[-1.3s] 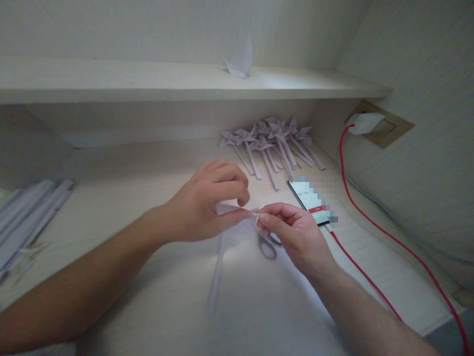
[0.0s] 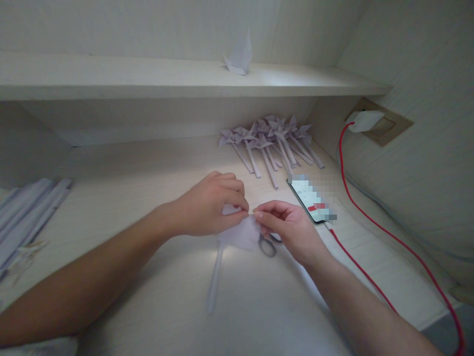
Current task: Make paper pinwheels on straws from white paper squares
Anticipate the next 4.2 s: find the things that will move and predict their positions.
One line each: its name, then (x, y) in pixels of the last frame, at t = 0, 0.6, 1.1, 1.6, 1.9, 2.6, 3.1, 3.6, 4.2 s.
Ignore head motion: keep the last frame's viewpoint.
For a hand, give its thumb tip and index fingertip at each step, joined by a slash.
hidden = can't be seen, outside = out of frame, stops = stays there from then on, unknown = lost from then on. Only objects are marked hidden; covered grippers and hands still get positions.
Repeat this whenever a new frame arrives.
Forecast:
white paper pinwheel square: (240, 230) (240, 223) (242, 203) (245, 222) (246, 225) (242, 231) (239, 234) (235, 236) (234, 240)
wooden toothpick: (253, 214) (255, 206) (265, 190) (257, 199) (258, 201) (256, 206) (255, 208) (253, 210) (251, 212)
left hand: (245, 213)/(245, 216) (251, 204)/(257, 202) (240, 184)/(235, 184) (246, 198)/(248, 205) (246, 201)/(253, 207) (251, 206)/(249, 210) (248, 210)/(249, 213) (243, 211)/(247, 216) (240, 214)/(247, 219)
right hand: (254, 213)/(255, 216) (259, 209)/(259, 207) (272, 197)/(272, 194) (264, 203)/(264, 202) (262, 205)/(264, 204) (261, 208)/(262, 208) (262, 210)/(261, 211) (266, 217)/(259, 217) (264, 216)/(257, 217)

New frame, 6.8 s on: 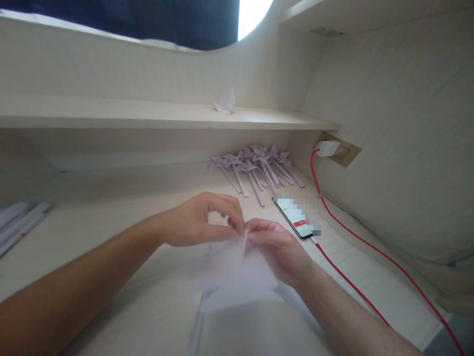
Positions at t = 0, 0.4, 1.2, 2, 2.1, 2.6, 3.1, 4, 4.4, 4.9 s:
white paper pinwheel square: (238, 272) (239, 247) (262, 223) (253, 254) (252, 254) (251, 258) stops
wooden toothpick: hidden hidden (286, 205) (274, 215) (273, 215) (269, 218) (266, 218) (262, 216) stops
left hand: (241, 238)/(242, 241) (237, 207)/(234, 206) (255, 199)/(257, 201) (261, 214)/(266, 222) (261, 215)/(265, 224) (261, 214)/(262, 227) (260, 216)/(262, 229) (254, 216)/(257, 225) stops
right hand: (248, 240)/(246, 235) (257, 220)/(258, 216) (295, 208)/(293, 207) (284, 217)/(284, 212) (282, 217)/(282, 212) (277, 220)/(276, 217) (272, 221)/(271, 218) (268, 221)/(269, 218) stops

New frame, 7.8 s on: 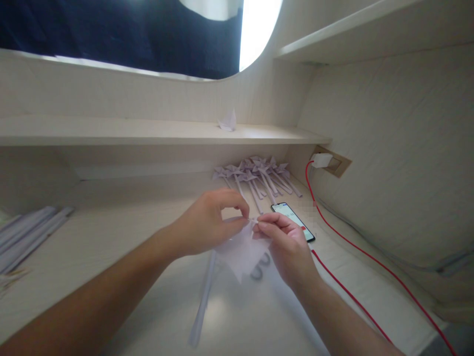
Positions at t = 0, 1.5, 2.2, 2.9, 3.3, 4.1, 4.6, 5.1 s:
white paper pinwheel square: (241, 249) (240, 238) (239, 222) (239, 218) (242, 213) (243, 223) stops
left hand: (242, 218)/(248, 221) (246, 226)/(248, 229) (246, 216)/(251, 193) (242, 215)/(241, 181) (235, 196)/(233, 192) (242, 207)/(249, 212) (244, 211)/(248, 217) (245, 212)/(249, 217)
right hand: (258, 223)/(260, 222) (249, 229)/(255, 227) (250, 228)/(256, 216) (257, 221)/(262, 214) (263, 218)/(268, 212) (252, 226)/(255, 223) stops

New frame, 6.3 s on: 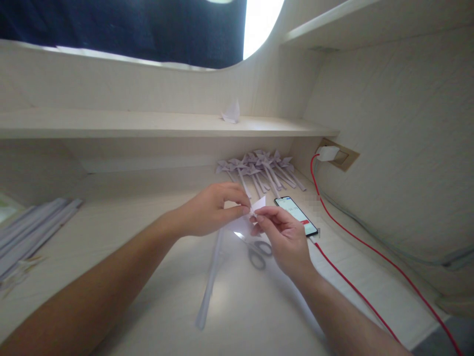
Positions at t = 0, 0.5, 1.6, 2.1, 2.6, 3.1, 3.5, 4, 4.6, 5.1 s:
white paper pinwheel square: (247, 219) (240, 227) (239, 229) (236, 231) (235, 233) (237, 234) (238, 234) (235, 236) (232, 245) (230, 249)
left hand: (248, 209)/(250, 216) (252, 211)/(249, 219) (244, 212)/(247, 217) (242, 213)/(245, 215) (237, 215)/(246, 219) (241, 215)/(245, 218) (242, 214)/(241, 213) (242, 217)/(235, 215) (235, 224)/(237, 227) (239, 228)/(239, 229)
right hand: (258, 215)/(257, 216) (258, 218)/(256, 215) (255, 220)/(259, 217) (256, 224)/(257, 225) (254, 225)/(256, 226) (255, 223)/(256, 224) (256, 222)/(259, 223) (253, 225)/(254, 228) (248, 232)/(250, 233) (247, 234)/(247, 230)

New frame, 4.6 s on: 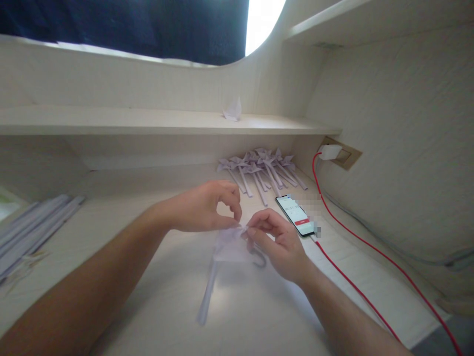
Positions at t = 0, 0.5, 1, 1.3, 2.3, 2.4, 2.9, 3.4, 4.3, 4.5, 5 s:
white paper pinwheel square: (233, 242) (231, 247) (228, 243) (231, 235) (259, 194) (259, 194) (255, 195) (256, 195) (257, 197) (256, 197) (257, 201)
left hand: (236, 222)/(239, 225) (240, 226)/(240, 227) (234, 220)/(232, 213) (240, 209)/(236, 205) (246, 196)/(252, 196) (245, 196)/(252, 195) (242, 192)/(247, 190) (245, 195)/(250, 196) (250, 201)/(257, 205) (255, 206)/(262, 210) (250, 200)/(261, 195)
right hand: (249, 230)/(252, 231) (248, 232)/(248, 228) (247, 236)/(236, 233) (248, 230)/(241, 228) (271, 202)/(268, 199) (270, 203)/(267, 200) (265, 206)/(263, 202) stops

